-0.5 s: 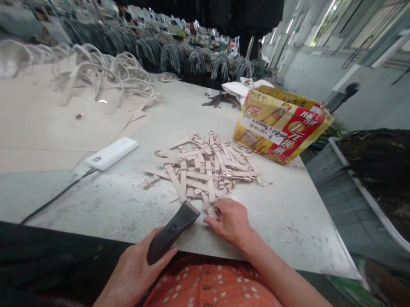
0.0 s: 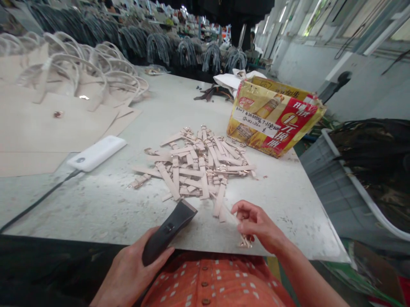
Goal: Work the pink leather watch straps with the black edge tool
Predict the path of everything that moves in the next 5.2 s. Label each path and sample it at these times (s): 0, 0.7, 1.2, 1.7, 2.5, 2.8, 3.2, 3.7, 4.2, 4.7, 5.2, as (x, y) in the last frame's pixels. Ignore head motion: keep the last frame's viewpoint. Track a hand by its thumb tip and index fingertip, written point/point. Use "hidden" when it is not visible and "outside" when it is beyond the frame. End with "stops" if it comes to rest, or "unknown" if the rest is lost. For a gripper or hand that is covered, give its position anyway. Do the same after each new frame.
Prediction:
black electric edge tool: (169, 232) (179, 232) (186, 232) (190, 231) (209, 229) (215, 225) (209, 220) (211, 218) stops
pink leather strap with buckle: (236, 224) (249, 200) (245, 193) (245, 217) (245, 219) (250, 220) (248, 222) (250, 220) (251, 220) stops
left hand: (167, 246)/(165, 233) (177, 246)/(174, 232) (185, 245)/(182, 232) (190, 242)/(185, 230) (209, 242)/(206, 228) (215, 236)/(211, 230) (211, 230)/(204, 228) (212, 228)/(203, 230) (209, 226)/(202, 227) stops
right hand: (235, 229)/(233, 216) (242, 216)/(239, 205) (230, 195)/(229, 194) (232, 214)/(228, 212) (233, 220)/(227, 212) (238, 222)/(229, 214) (233, 219)/(229, 214) (238, 219)/(229, 213) (238, 218)/(229, 212) (245, 223)/(238, 217) (242, 216)/(239, 218)

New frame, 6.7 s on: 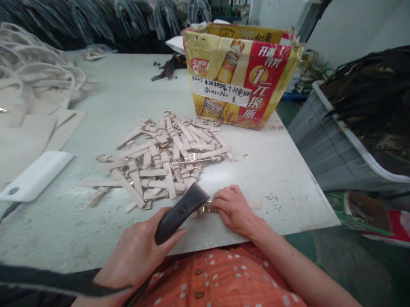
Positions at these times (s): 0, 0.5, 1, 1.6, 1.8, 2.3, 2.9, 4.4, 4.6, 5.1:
black electric edge tool: (182, 213) (178, 216) (182, 219) (191, 222) (193, 221) (190, 219) stops
left hand: (181, 226)/(176, 218) (176, 231)/(174, 221) (180, 234)/(179, 225) (181, 236)/(182, 233) (180, 236)/(183, 231) (179, 233)/(182, 230) (179, 233)/(182, 230) (178, 233)/(182, 233) stops
right hand: (216, 207)/(210, 212) (214, 207)/(205, 209) (215, 207)/(205, 209) (214, 201)/(207, 200) (217, 200)/(206, 199) (219, 209)/(217, 210) (222, 208)/(219, 210) (219, 209)/(218, 215) (218, 207)/(217, 211) (220, 210)/(219, 217)

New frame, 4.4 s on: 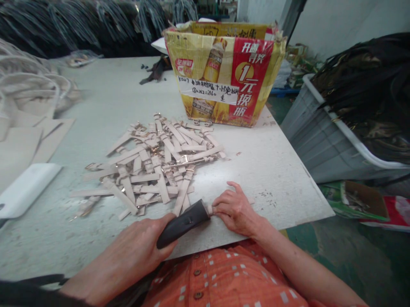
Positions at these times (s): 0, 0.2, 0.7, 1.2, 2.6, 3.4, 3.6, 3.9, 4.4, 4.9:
black electric edge tool: (184, 223) (183, 223) (183, 223) (183, 222) (187, 219) (187, 216) (184, 220) (193, 220) (196, 220) (205, 219)
left hand: (173, 238)/(178, 237) (172, 238)/(177, 237) (172, 238)/(175, 238) (172, 239)/(175, 238) (175, 236)/(178, 235) (178, 232)/(178, 230) (178, 234)/(178, 232) (184, 234)/(186, 231) (182, 235)/(185, 230) (189, 235)/(192, 226)
right hand: (215, 210)/(214, 216) (214, 208)/(213, 212) (215, 211)/(215, 218) (213, 209)/(213, 212) (208, 202)/(204, 201) (223, 210)/(220, 206) (221, 211)/(219, 206) (221, 210)/(218, 207) (222, 212)/(219, 206) (228, 211)/(223, 209)

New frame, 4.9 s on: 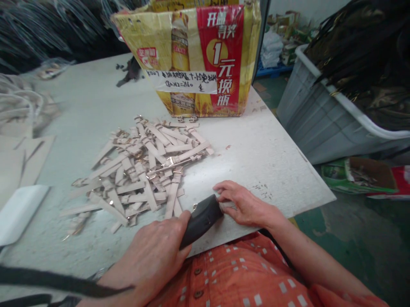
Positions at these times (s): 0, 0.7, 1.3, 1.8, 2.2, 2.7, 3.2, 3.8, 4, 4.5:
black electric edge tool: (199, 221) (182, 223) (178, 209) (187, 209) (168, 231) (182, 239) (196, 223) (166, 233) (163, 236) (163, 241)
pink leather strap with buckle: (224, 205) (226, 204) (222, 206) (224, 206) (222, 215) (225, 215) (230, 209) (248, 156) (243, 154) (248, 156)
left hand: (183, 240)/(187, 229) (174, 237)/(176, 229) (174, 224)/(173, 217) (178, 227)/(180, 223) (164, 247)/(165, 243) (173, 258)/(176, 260) (187, 241)/(190, 239) (160, 252)/(166, 239) (158, 254)/(164, 239) (157, 257)/(164, 244)
right hand: (223, 209)/(217, 208) (222, 210)/(217, 207) (220, 213)/(215, 206) (219, 209)/(215, 208) (219, 214)/(218, 219) (220, 216)/(221, 223) (223, 217)/(225, 219) (243, 156)/(246, 161) (231, 146)/(230, 147) (184, 166)/(191, 169)

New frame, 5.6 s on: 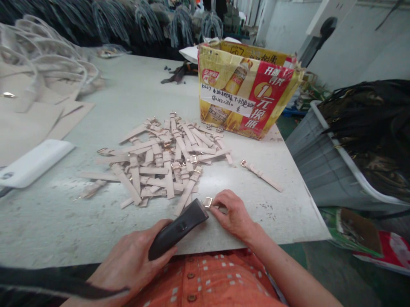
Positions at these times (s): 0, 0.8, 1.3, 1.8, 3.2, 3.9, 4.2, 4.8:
black electric edge tool: (179, 229) (184, 221) (184, 219) (193, 220) (185, 207) (185, 204) (185, 211) (185, 230)
pink leather strap with buckle: (226, 206) (227, 208) (225, 211) (228, 211) (222, 209) (222, 208) (224, 210) (225, 215)
left hand: (173, 244)/(175, 234) (177, 235)/(177, 234) (176, 234)/(176, 233) (180, 233)/(182, 232) (181, 220)/(178, 215) (181, 215)/(178, 211) unknown
right hand: (212, 206)/(212, 210) (212, 213)/(203, 210) (219, 214)/(207, 210) (220, 217)/(210, 195) (222, 214)/(213, 189) (220, 211)/(211, 198) (221, 211)/(213, 215) (212, 219)/(210, 222)

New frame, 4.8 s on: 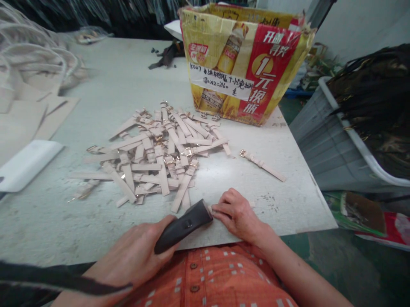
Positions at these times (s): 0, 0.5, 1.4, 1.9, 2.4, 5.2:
black electric edge tool: (184, 226) (181, 224) (179, 220) (180, 219) (182, 218) (190, 218)
pink leather strap with buckle: (225, 208) (226, 208) (226, 208) (227, 208) (228, 208) (256, 176)
left hand: (174, 242)/(175, 244) (171, 239)/(171, 244) (172, 237)/(172, 234) unknown
right hand: (212, 213)/(210, 216) (211, 213)/(211, 216) (213, 208)/(213, 212) (215, 202)/(213, 205) (218, 197)/(214, 202) (251, 176)/(246, 170)

